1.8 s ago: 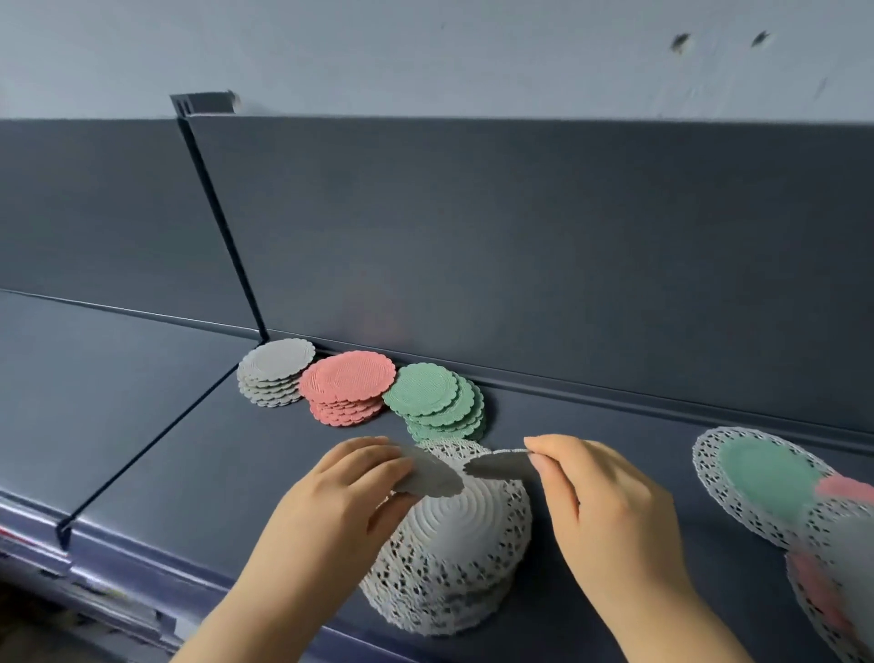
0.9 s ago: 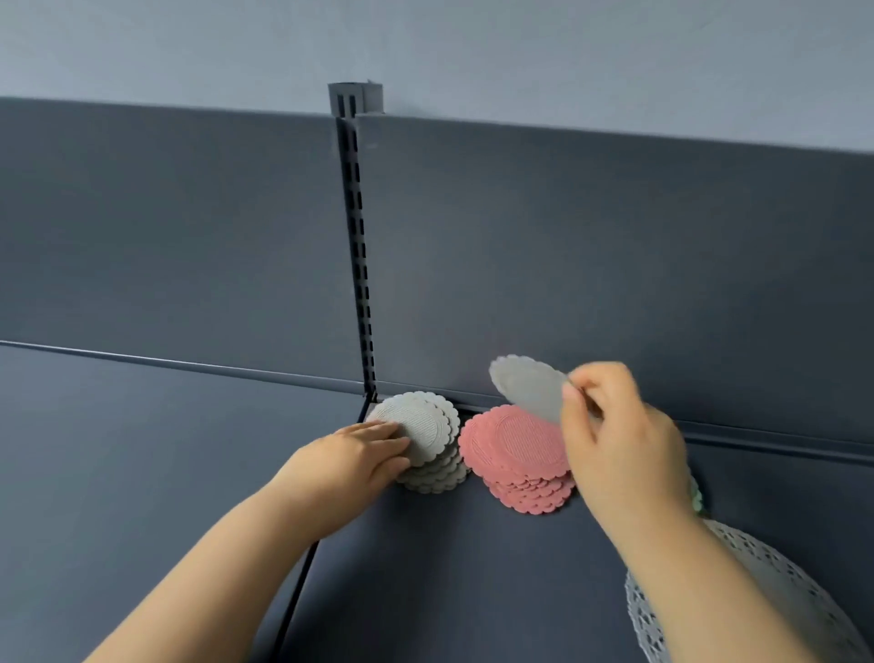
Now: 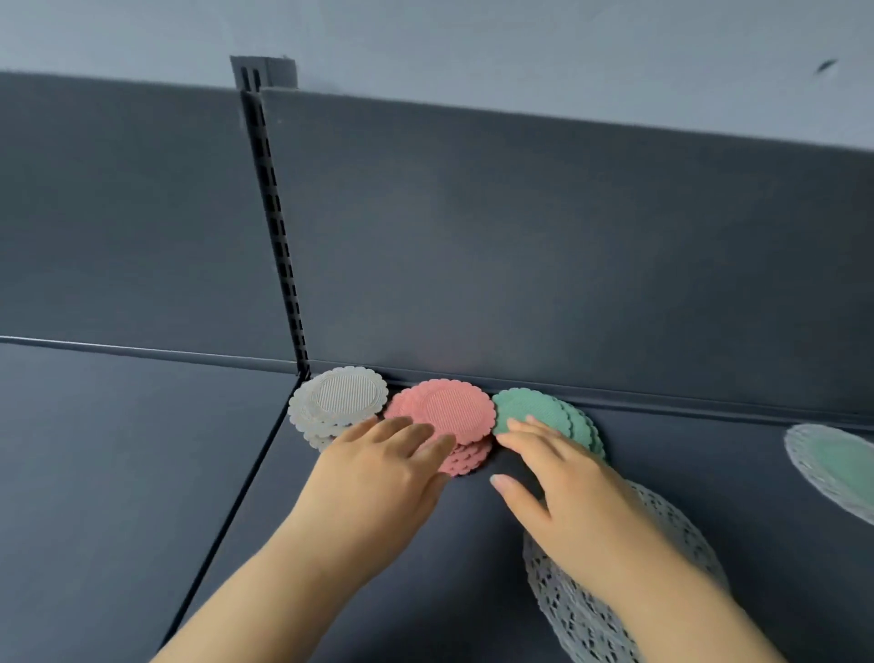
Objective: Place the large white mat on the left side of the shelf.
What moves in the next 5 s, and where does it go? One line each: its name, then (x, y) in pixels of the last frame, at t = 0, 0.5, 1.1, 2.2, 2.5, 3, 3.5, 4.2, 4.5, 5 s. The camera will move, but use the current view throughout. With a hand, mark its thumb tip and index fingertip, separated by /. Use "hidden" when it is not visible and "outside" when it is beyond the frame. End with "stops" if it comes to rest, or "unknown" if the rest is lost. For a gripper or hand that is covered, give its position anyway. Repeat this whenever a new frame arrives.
small gray scalloped coaster: hidden outside outside outside outside outside outside outside outside (783, 552)
large white lace mat: outside outside outside outside outside outside outside outside (765, 506) (592, 558)
left hand: (439, 471)/(440, 455) outside outside outside outside outside outside outside outside/(831, 544) outside/(622, 624)
right hand: (493, 472)/(483, 419) outside outside outside outside outside outside outside outside (861, 585)/(834, 599)

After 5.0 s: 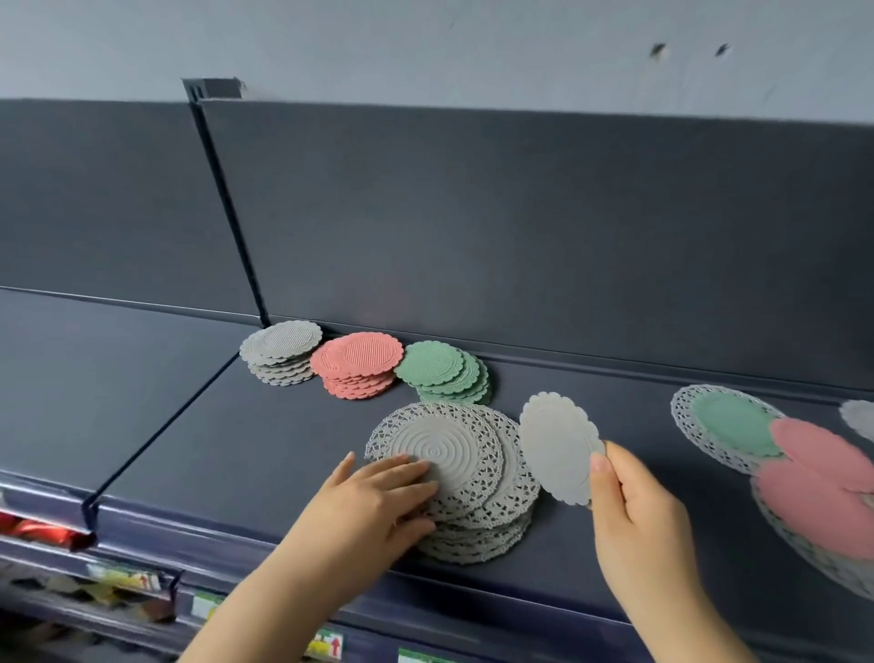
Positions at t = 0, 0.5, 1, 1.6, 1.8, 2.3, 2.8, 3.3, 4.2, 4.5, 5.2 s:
small gray scalloped coaster: (563, 447) (525, 424) (405, 368) (273, 342) stops
left hand: (431, 515)/(436, 500) (431, 484)/(434, 470) (317, 413)/(331, 407) (185, 355)/(211, 362) (211, 354)/(234, 360) (317, 426)/(338, 421) (516, 549)/(515, 517) (507, 479)/(507, 461) outside/(825, 516) outside/(810, 524) outside/(823, 514)
right hand: (592, 460)/(570, 470) (552, 427)/(551, 459) (403, 359)/(405, 357) (233, 352)/(247, 329) (236, 350)/(252, 329) (358, 411)/(392, 396) (608, 575)/(600, 511) (598, 498)/(593, 458) outside outside outside

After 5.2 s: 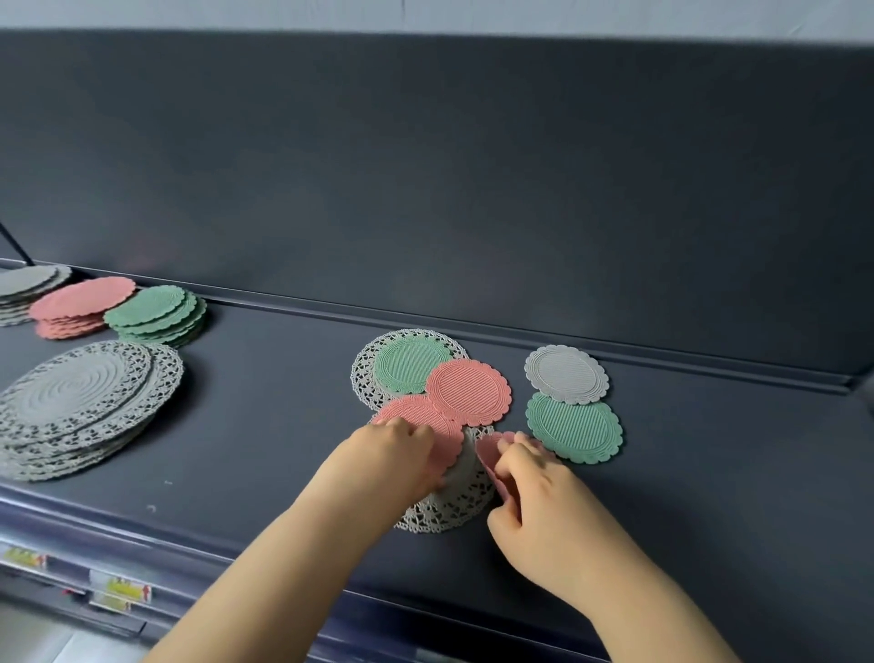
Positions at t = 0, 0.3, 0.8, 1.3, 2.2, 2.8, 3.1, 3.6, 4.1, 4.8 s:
pink scalloped coaster: (418, 432) (416, 429) (365, 392) (117, 349) (8, 340) (77, 298) hidden hidden hidden hidden
pink scalloped coaster: (511, 465) (509, 464) (476, 407) (194, 354) (92, 350) (63, 273) (75, 295) stops
left hand: (438, 489)/(417, 446) (412, 459)/(450, 418) (339, 402)/(382, 389) (87, 358)/(118, 350) outside/(9, 345) (16, 315)/(53, 323) outside outside outside/(47, 368) (124, 446)/(171, 426)
right hand: (501, 493)/(497, 477) (515, 485)/(489, 435) (471, 414)/(437, 384) (192, 366)/(157, 347) (84, 364)/(65, 333) (31, 275)/(40, 255) (20, 308)/(61, 278) outside/(14, 270) (3, 371)/(63, 335) (195, 466)/(212, 415)

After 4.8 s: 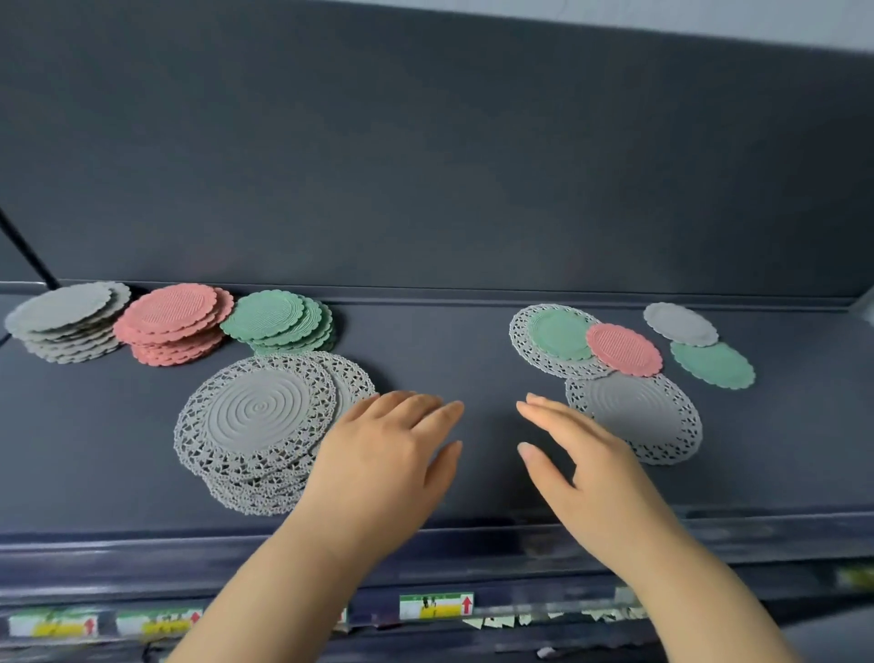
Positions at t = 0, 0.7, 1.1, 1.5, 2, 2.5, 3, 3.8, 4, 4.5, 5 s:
pink scalloped coaster: (624, 349) (624, 349) (624, 348) (625, 342) (655, 358) (653, 344) (485, 323) (305, 390) (289, 388) (155, 278) (162, 311)
large white lace mat: (634, 413) (634, 413) (634, 413) (632, 414) (642, 398) (655, 374) (400, 346) (270, 403) stops
left hand: (451, 441)/(451, 418) (589, 392)/(583, 387) (676, 435)/(643, 423) (707, 455)/(647, 435) (674, 444)/(684, 406) (693, 371)/(650, 363) (419, 336)/(404, 316) (239, 442)/(252, 436) (207, 415)/(228, 415) (4, 371)/(48, 363) outside/(45, 325)
right hand: (520, 445)/(509, 397) (632, 375)/(615, 342) (634, 372)/(614, 346) (651, 355)/(634, 350) (701, 363)/(661, 343) (711, 339)/(684, 325) (536, 327)/(511, 307) (323, 404)/(298, 379) (309, 394)/(284, 373) (160, 276)/(132, 257) (115, 334)/(128, 301)

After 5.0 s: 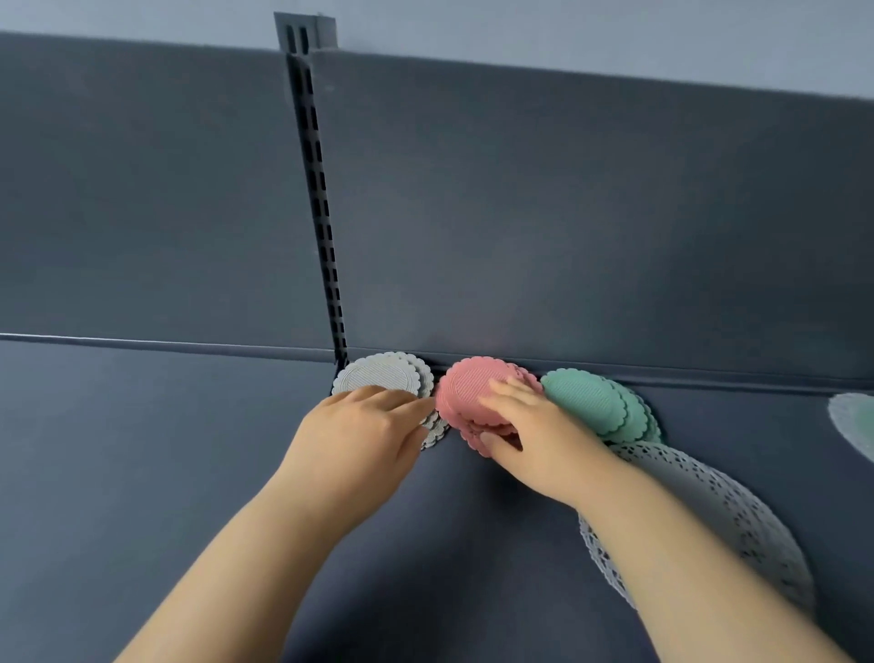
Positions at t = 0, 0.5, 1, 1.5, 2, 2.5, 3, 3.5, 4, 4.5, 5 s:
green scalloped coaster: (862, 421) (862, 421) (862, 421) (862, 421) (862, 421) (862, 421) outside (835, 422) outside (717, 439) (591, 369)
green scalloped coaster: outside outside outside outside outside outside outside outside outside (835, 432) (716, 426)
left hand: (417, 426)/(424, 419) (554, 460)/(543, 451) outside outside outside outside outside outside outside (844, 479)/(783, 461) (651, 397)/(622, 392)
right hand: (478, 428)/(470, 386) (612, 466)/(591, 413) outside outside outside outside outside outside outside outside (792, 459)/(768, 425)

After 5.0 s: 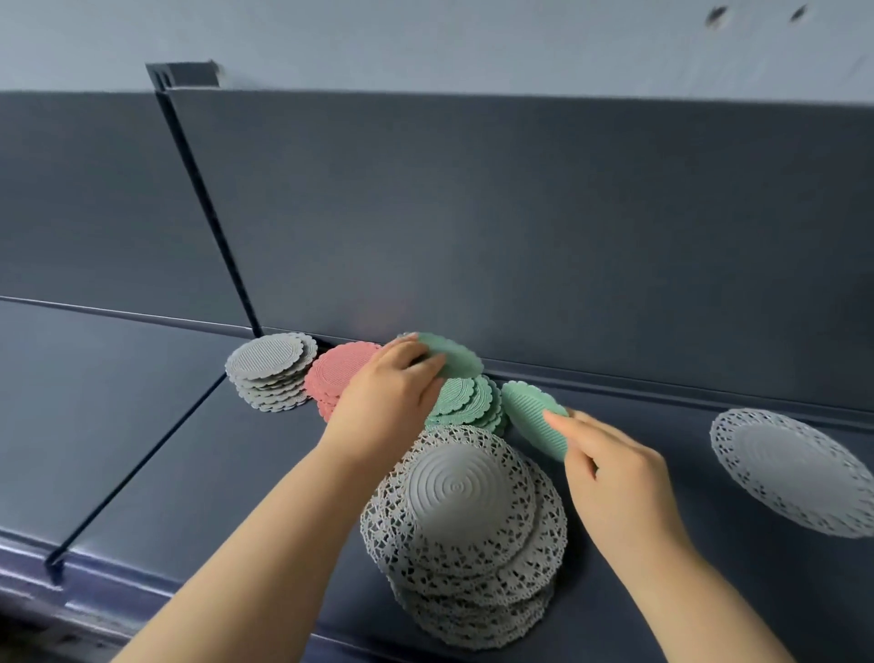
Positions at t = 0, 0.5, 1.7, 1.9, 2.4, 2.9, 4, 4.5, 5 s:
green scalloped coaster: (442, 357) (446, 386) hidden hidden hidden hidden hidden hidden hidden
green scalloped coaster: (538, 418) (472, 330) (457, 386) stops
large white lace mat: (795, 470) (795, 470) (795, 470) (795, 470) (795, 470) (795, 470) (800, 459) (811, 467) (863, 479)
left hand: (436, 375)/(430, 373) (411, 397)/(413, 408) (455, 478)/(463, 463) (613, 560)/(602, 535) (843, 645)/(800, 602) (840, 532)/(822, 492) (821, 509)/(817, 496) (824, 519)/(826, 509) (847, 467)/(853, 473)
right hand: (581, 452)/(550, 413) (502, 358)/(473, 341) (519, 485)/(510, 437) (705, 574)/(679, 508) outside/(855, 591) outside outside outside outside

